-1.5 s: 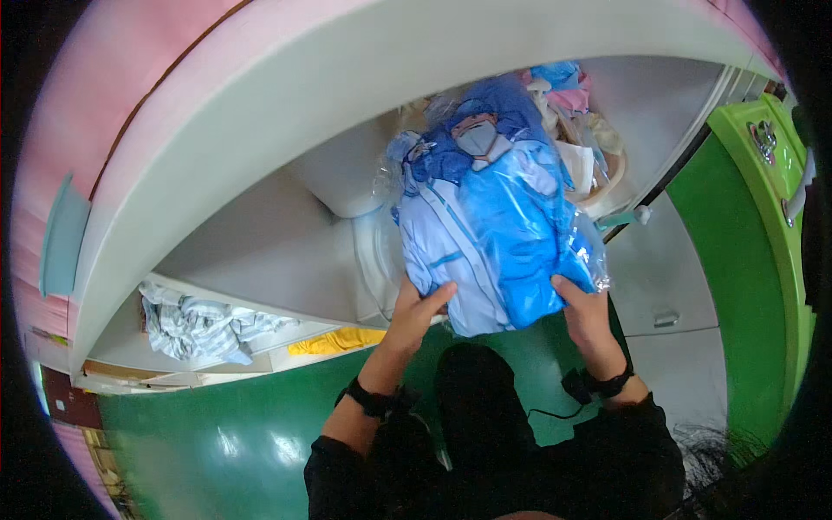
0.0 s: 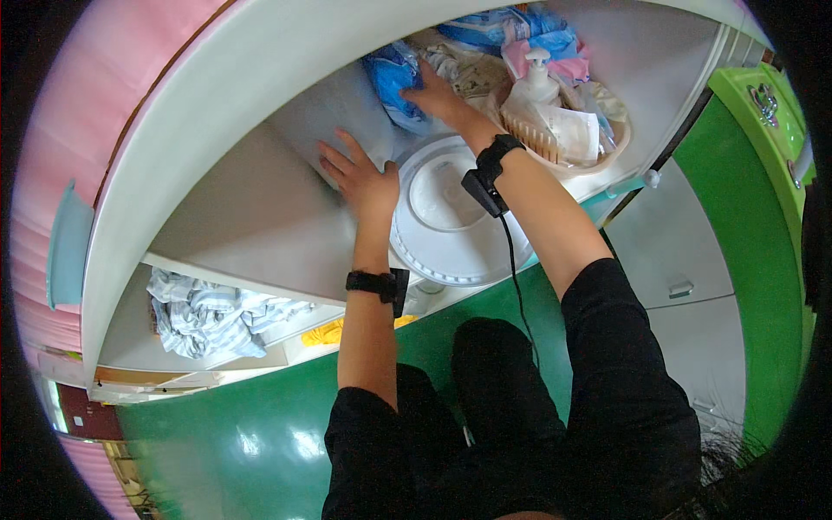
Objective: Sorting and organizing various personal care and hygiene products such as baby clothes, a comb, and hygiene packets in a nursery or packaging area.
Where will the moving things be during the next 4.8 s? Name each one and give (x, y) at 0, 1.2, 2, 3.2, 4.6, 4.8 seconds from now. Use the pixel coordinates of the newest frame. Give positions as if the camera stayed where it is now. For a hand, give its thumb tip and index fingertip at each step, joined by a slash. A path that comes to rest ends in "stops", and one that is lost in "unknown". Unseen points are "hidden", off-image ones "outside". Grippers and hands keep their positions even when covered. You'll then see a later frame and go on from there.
blue clothing in plastic bag: (395, 83) (408, 71) (397, 94) (387, 76) stops
white round plastic basin: (452, 211) (452, 211) (452, 211) (452, 203) (446, 208) (436, 218)
left hand: (391, 164)/(335, 132) (419, 211)/(376, 193) (417, 235)/(378, 211) (389, 234)/(371, 214) (408, 311)/(404, 290) (415, 315)/(404, 300)
right hand: (397, 95)/(416, 57) (361, 150)/(381, 85) (402, 106)/(419, 76) (465, 158)/(470, 144) (520, 238)/(532, 212) (515, 244)/(523, 218)

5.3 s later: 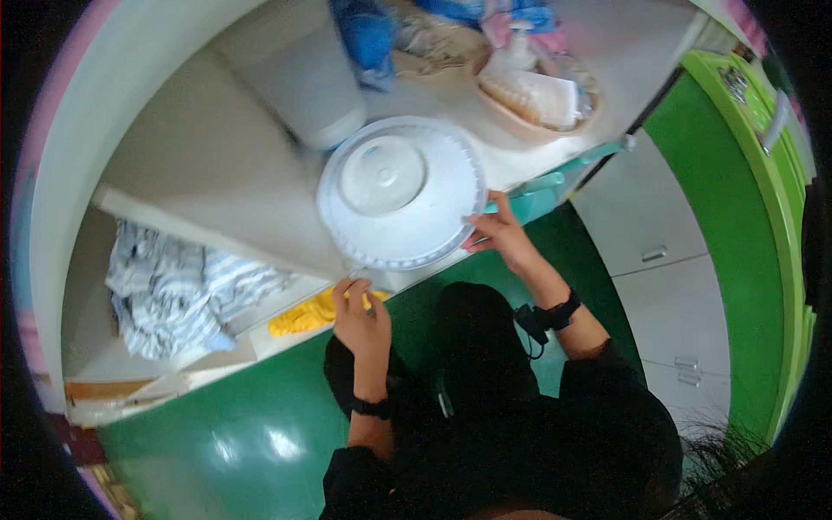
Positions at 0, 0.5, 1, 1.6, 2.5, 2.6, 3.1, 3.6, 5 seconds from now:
peach basket of toiletries: (537, 91) (537, 91) (536, 95) (551, 112) (536, 111) (539, 115) (545, 122) (545, 240) outside
cream patterned baby garment: (580, 77) (580, 77) (580, 77) (580, 77) (592, 88) (594, 91) (610, 90) (640, 178) outside
left hand: (370, 295)/(369, 284) (421, 285)/(420, 276) (439, 296)/(441, 287) (442, 301)/(446, 292) (433, 306)/(437, 297) (436, 306)/(440, 296) (436, 301)/(441, 292) (407, 412)/(395, 351) (93, 147)/(125, 125)
right hand: (471, 215)/(479, 196) (567, 176)/(572, 158) (573, 143)/(579, 140) (583, 167)/(586, 158) (602, 110)/(605, 106) (604, 114)/(605, 109) (627, 116)/(627, 97) (663, 251)/(647, 206) unknown

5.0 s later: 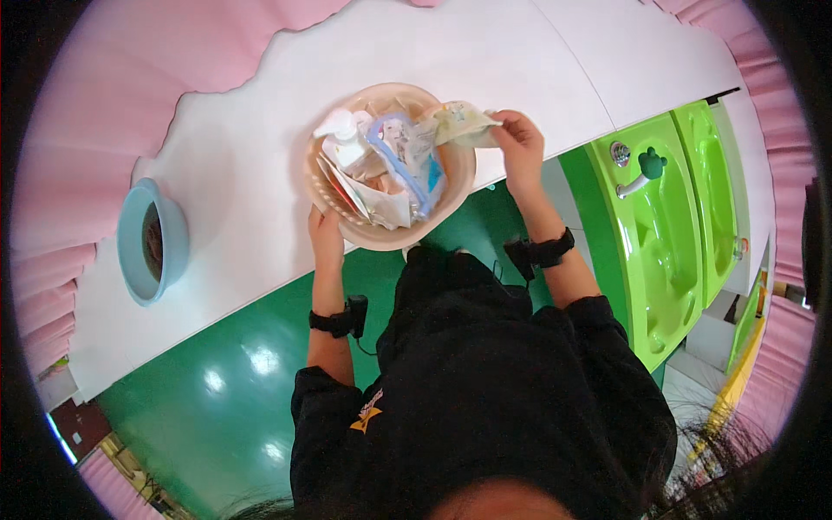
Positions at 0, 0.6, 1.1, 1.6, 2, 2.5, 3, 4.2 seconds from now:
peach basket of toiletries: (389, 166) (381, 147) stops
cream patterned baby garment: (463, 123) (483, 58) (498, 39) (539, 44) (599, 80) (554, 96) (532, 90) (519, 90)
left hand: (335, 204)/(335, 188) (332, 228)/(305, 215) (389, 167)/(338, 148) (421, 166)/(395, 138) (461, 122)/(458, 101) (468, 94)/(453, 102) (492, 96)/(501, 91) (492, 125)/(498, 122)
right hand: (494, 129)/(492, 118) (528, 31)/(529, 21) outside outside (703, 18)/(710, 14) (640, 13)/(636, 5) (562, 83)/(548, 81) (567, 64)/(566, 58)

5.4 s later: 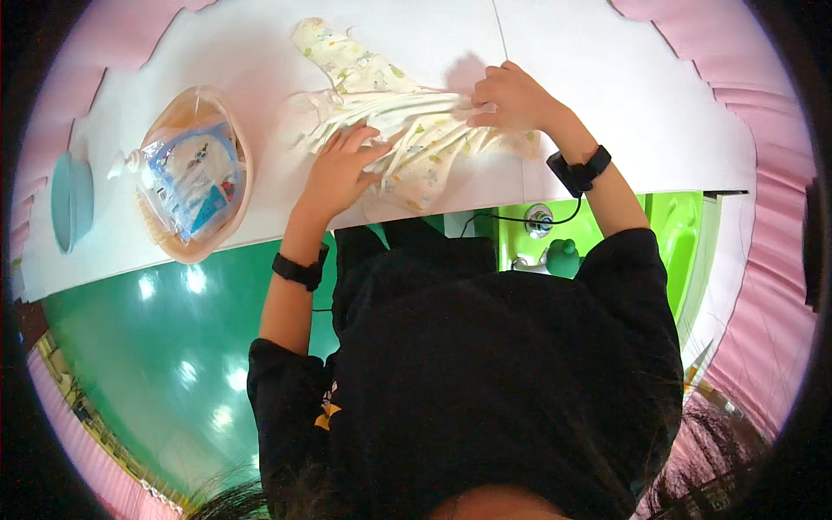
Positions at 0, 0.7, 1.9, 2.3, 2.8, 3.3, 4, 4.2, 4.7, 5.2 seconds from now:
cream patterned baby garment: (403, 127) (389, 127) (393, 142) (376, 144) (372, 144) (375, 143) (380, 146) (375, 141) stops
left hand: (375, 177)/(386, 146) (380, 184)/(368, 169) (365, 206)/(382, 179) (357, 208)/(360, 177) (340, 187)/(323, 179) (347, 165)/(327, 139) (359, 165)/(354, 137) (351, 170)/(345, 145) (314, 105)/(291, 82) (305, 145)/(310, 134)
right hand: (481, 115)/(482, 108) (464, 120)/(462, 118) (512, 244)/(521, 246) (504, 215)/(517, 202) (409, 144)/(413, 132) (411, 123)/(414, 114) (376, 109)/(357, 94) (411, 86)/(397, 67) (382, 79)/(366, 61) (421, 105)/(394, 84)

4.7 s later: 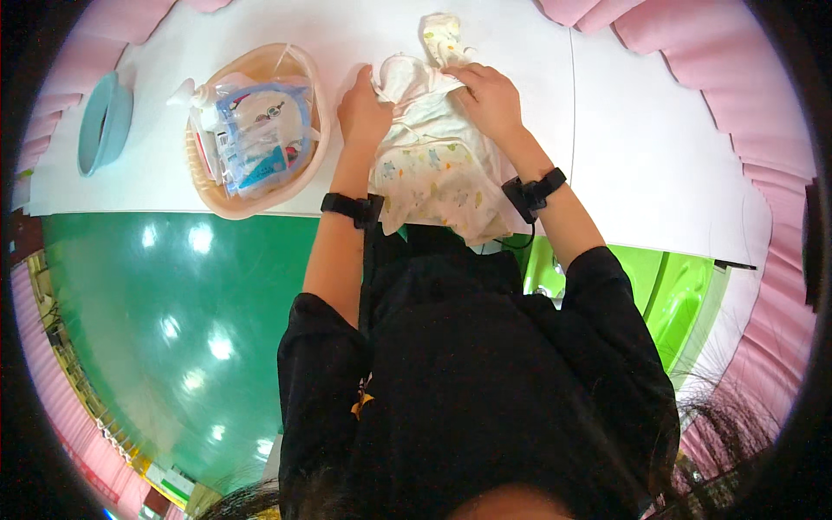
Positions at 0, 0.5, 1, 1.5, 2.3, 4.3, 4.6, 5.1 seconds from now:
cream patterned baby garment: (435, 146) (438, 148) (440, 153) (445, 148) (439, 129) (461, 136) (474, 139) (474, 141)
left hand: (386, 99)/(369, 70) (374, 134)/(383, 125) (398, 162)/(414, 144) (379, 176)/(396, 159) (450, 142)/(449, 100) (430, 143)/(423, 118) (444, 169)/(454, 113) (425, 166)/(433, 118)
right hand: (460, 92)/(449, 71) (491, 126)/(472, 100) (480, 136)/(470, 124) (499, 138)/(487, 121) (470, 9)/(477, 17) (525, 151)/(528, 146) (543, 138)/(537, 141) (554, 143)/(546, 139)

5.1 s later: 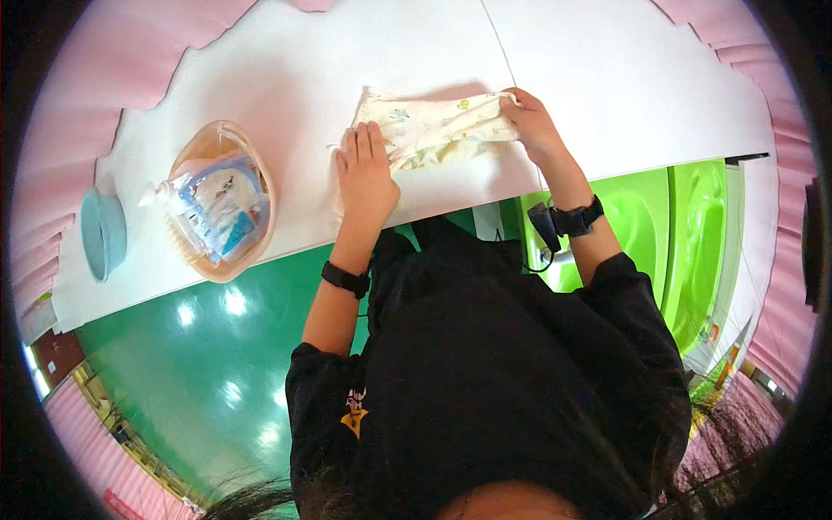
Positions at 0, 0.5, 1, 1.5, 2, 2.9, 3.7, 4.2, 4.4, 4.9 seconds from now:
cream patterned baby garment: (419, 131) (409, 146) (382, 169) (263, 361) (239, 400) (157, 391) (112, 382) (98, 350) (96, 334) (79, 301)
left hand: (384, 171)/(371, 125) (377, 153)/(341, 122) (352, 201)/(351, 171) (261, 354)/(264, 329) (250, 404)/(235, 388) (163, 402)/(164, 398) (120, 389)/(121, 381) (100, 357)/(101, 352) (97, 341)/(98, 337) (80, 312)/(79, 307)
right hand: (498, 101)/(490, 101) (486, 160)/(493, 143) (477, 133)/(469, 115) (293, 389)/(268, 392) (235, 405)/(220, 390) (154, 391)/(154, 382) (109, 385)/(110, 381) (96, 348)/(96, 341) (93, 332)/(93, 324) (78, 296)/(75, 290)

